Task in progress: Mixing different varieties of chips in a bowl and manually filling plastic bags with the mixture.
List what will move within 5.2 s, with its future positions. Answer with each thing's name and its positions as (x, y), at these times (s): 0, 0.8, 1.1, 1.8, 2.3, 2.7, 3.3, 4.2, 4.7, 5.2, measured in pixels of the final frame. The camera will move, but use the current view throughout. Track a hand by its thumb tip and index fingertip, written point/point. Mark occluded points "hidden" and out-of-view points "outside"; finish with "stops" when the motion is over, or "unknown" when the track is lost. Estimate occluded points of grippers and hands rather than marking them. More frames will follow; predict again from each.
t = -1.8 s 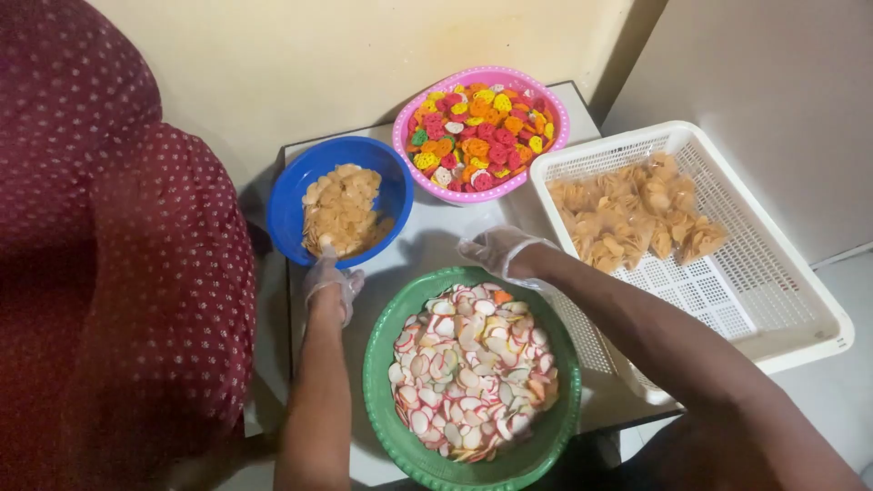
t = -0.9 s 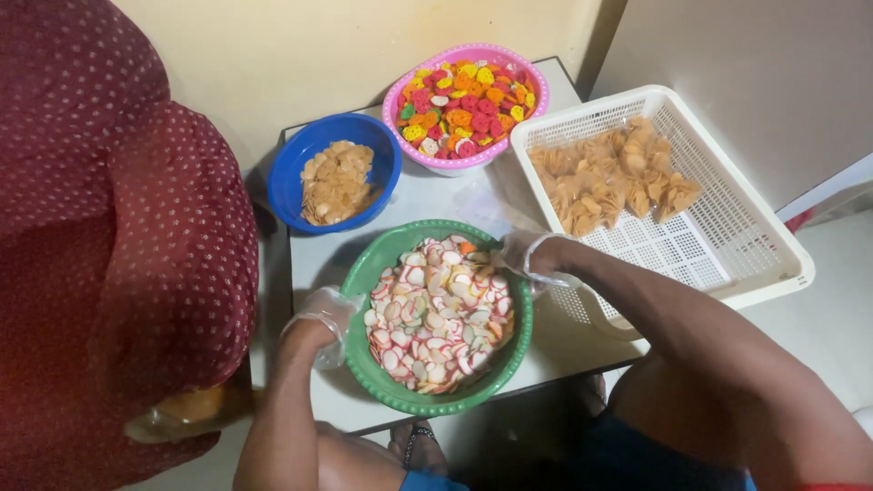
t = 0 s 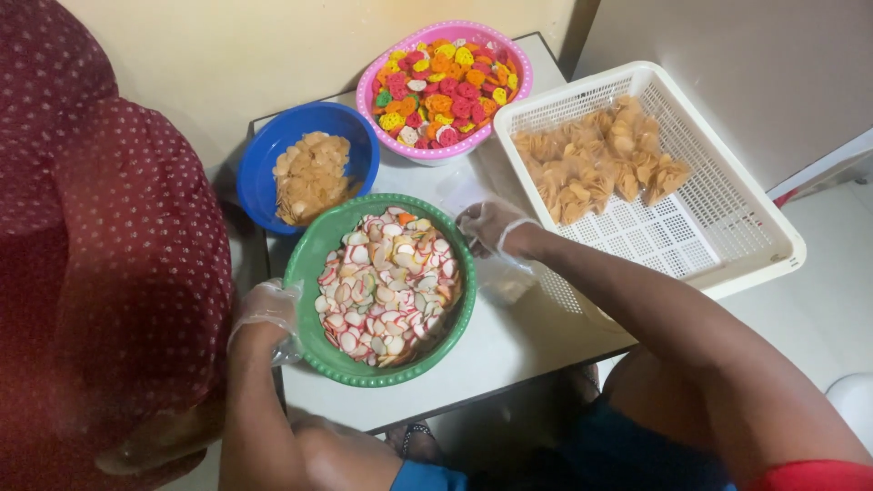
small clear plastic bag: hidden hidden (496, 233) (408, 260) (403, 261) (407, 253) (408, 250) (404, 257) (406, 252) (395, 254)
left hand: (296, 299)/(297, 299) (309, 326)/(305, 307) (303, 284)/(283, 273) (404, 241)/(399, 228) (394, 254)/(387, 236) (416, 253)/(402, 240) (405, 249)/(399, 240) (390, 214)/(406, 238) (383, 244)/(388, 243) (368, 242)/(376, 244)
right hand: (462, 229)/(460, 224) (504, 254)/(504, 242) (513, 232)/(515, 227) (403, 240)/(408, 240) (410, 262)/(402, 251) (402, 254)/(416, 244) (413, 232)/(429, 235) (415, 243)/(412, 239) (406, 208)/(401, 203) (403, 224)/(409, 244)

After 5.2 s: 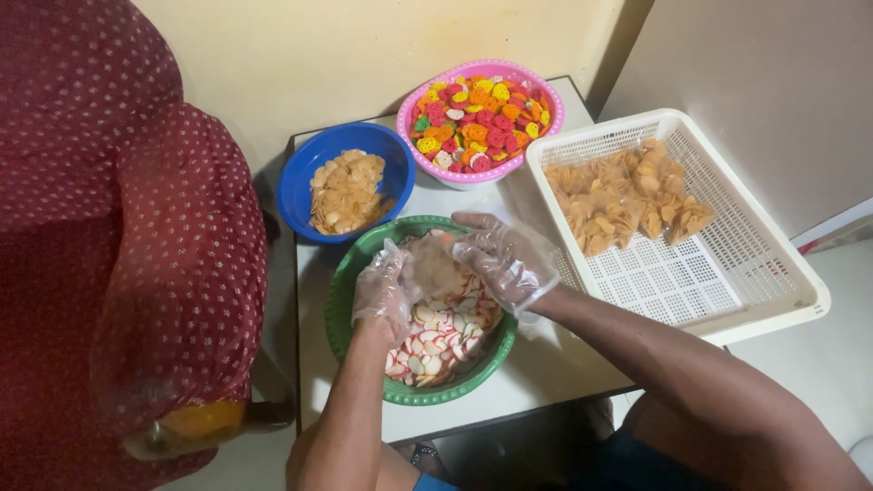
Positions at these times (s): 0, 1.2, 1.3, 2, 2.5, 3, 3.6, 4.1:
small clear plastic bag: (431, 267) (425, 275) (425, 275) (431, 270) (431, 274) (421, 268) (390, 279) (409, 289)
left hand: (402, 256)/(409, 258) (426, 246)/(417, 244) (429, 253)/(421, 249) (412, 241)/(447, 246) (433, 258)/(434, 258) (388, 261)/(390, 263) (368, 252)/(370, 262) (378, 273)/(389, 260)
right hand: (449, 238)/(452, 256) (448, 264)/(430, 242) (453, 263)/(435, 242) (454, 259)/(436, 248) (439, 266)/(435, 262) (450, 269)/(442, 245) (446, 303)/(451, 296) (449, 295)/(434, 283)

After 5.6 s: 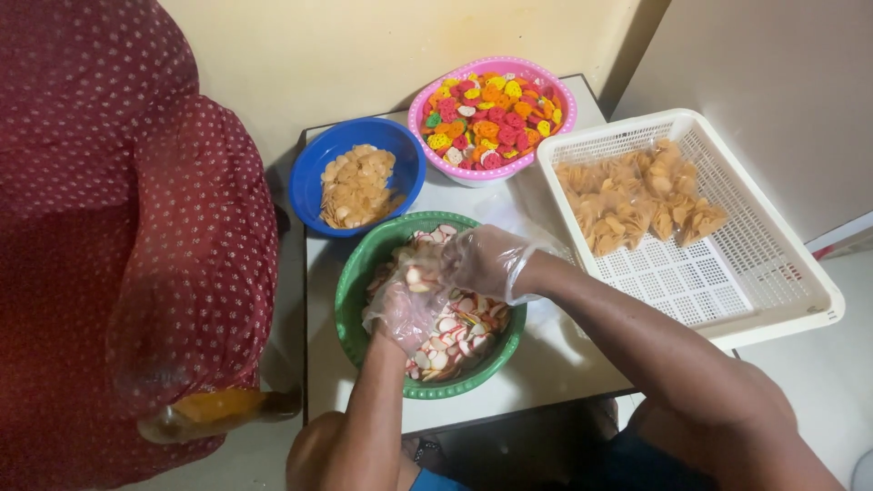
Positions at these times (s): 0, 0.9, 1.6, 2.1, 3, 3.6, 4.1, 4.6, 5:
small clear plastic bag: (420, 276) (415, 279) (415, 279) (416, 281) (416, 283) (417, 282) (429, 291) stops
left hand: (408, 254)/(433, 257) (428, 279)/(421, 293) (404, 257)/(416, 256) (419, 273)/(420, 269) (417, 271)/(416, 276) (416, 280)/(420, 274) (423, 271)/(431, 288) (432, 265)/(437, 281) (432, 262)/(441, 274)
right hand: (450, 281)/(444, 269) (447, 237)/(439, 226) (451, 310)/(456, 282) (470, 298)/(471, 284) (489, 312)/(481, 307) (456, 248)/(445, 244) (430, 254)/(425, 254) (436, 255)/(428, 244) (434, 247)/(427, 239)

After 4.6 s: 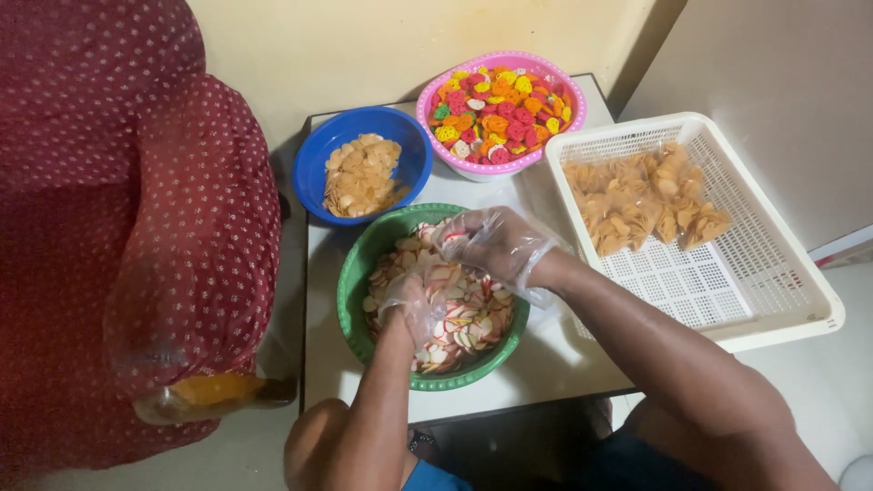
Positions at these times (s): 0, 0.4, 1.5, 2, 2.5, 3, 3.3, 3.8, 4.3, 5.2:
small clear plastic bag: (434, 282) (433, 280) (432, 279) (415, 273) (413, 271) (414, 271) (412, 269) (417, 269) (433, 281) (437, 277)
left hand: (438, 258)/(441, 274) (437, 255)/(445, 268) (430, 242)/(437, 280) (413, 238)/(426, 251) (404, 297)/(431, 260) (375, 264)/(407, 264) (382, 246)/(408, 263) (403, 244)/(412, 255) (416, 244)/(428, 254) (396, 276)/(408, 284)
right hand: (445, 247)/(436, 237) (443, 240)/(436, 231) (456, 225)/(445, 225) (424, 299)/(457, 276) (438, 327)/(450, 303) (446, 328)/(450, 320) (451, 298)/(442, 302) (463, 238)/(453, 223) (444, 264)/(434, 249) (447, 251)/(437, 246)

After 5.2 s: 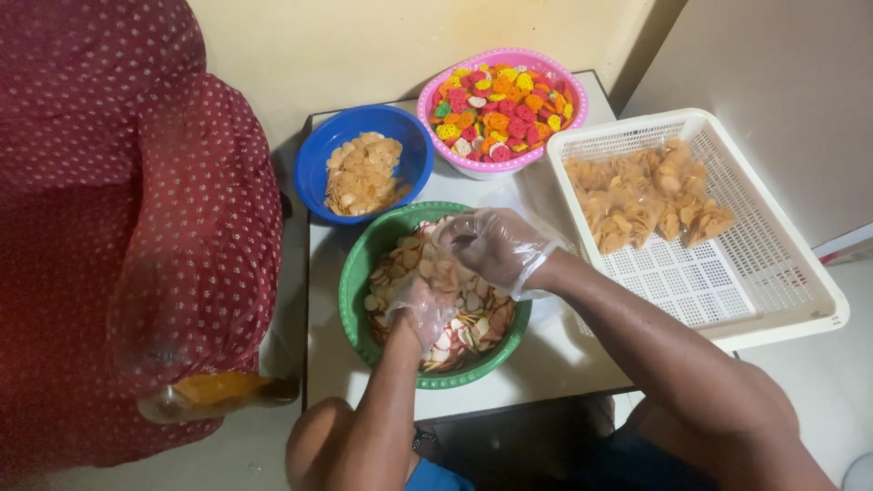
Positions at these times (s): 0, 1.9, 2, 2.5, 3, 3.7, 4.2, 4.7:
small clear plastic bag: (438, 276) (425, 276) (425, 280) (423, 276) (419, 275) (422, 276) (440, 280) (443, 281)
left hand: (398, 274)/(410, 283) (429, 241)/(446, 252) (411, 244)/(442, 252) (410, 242)/(425, 263) (404, 249)/(413, 257) (413, 242)/(421, 261) (413, 238)/(446, 248) (419, 237)/(444, 248)
right hand: (448, 250)/(438, 245) (467, 298)/(467, 294) (467, 299)/(465, 296) (470, 298)/(462, 298) (478, 294)/(464, 289) (462, 257)/(456, 249) (442, 265)/(441, 252) (442, 257)/(430, 244)

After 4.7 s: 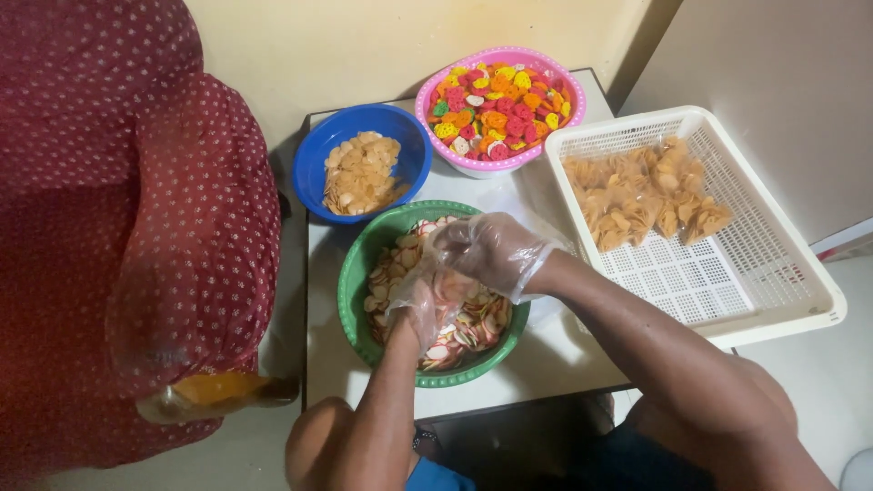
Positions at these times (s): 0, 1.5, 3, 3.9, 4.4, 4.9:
small clear plastic bag: (442, 280) (418, 276) (429, 275) (444, 276) (439, 280) (423, 274)
left hand: (418, 235)/(443, 247) (396, 239)/(417, 249) (426, 235)/(431, 258) (429, 232)/(450, 263) (421, 227)/(455, 250) (416, 230)/(429, 248)
right hand: (442, 255)/(430, 242) (449, 311)/(457, 312) (472, 235)/(464, 225) (462, 248)/(447, 238) (466, 284)/(466, 275) (434, 331)/(452, 322)

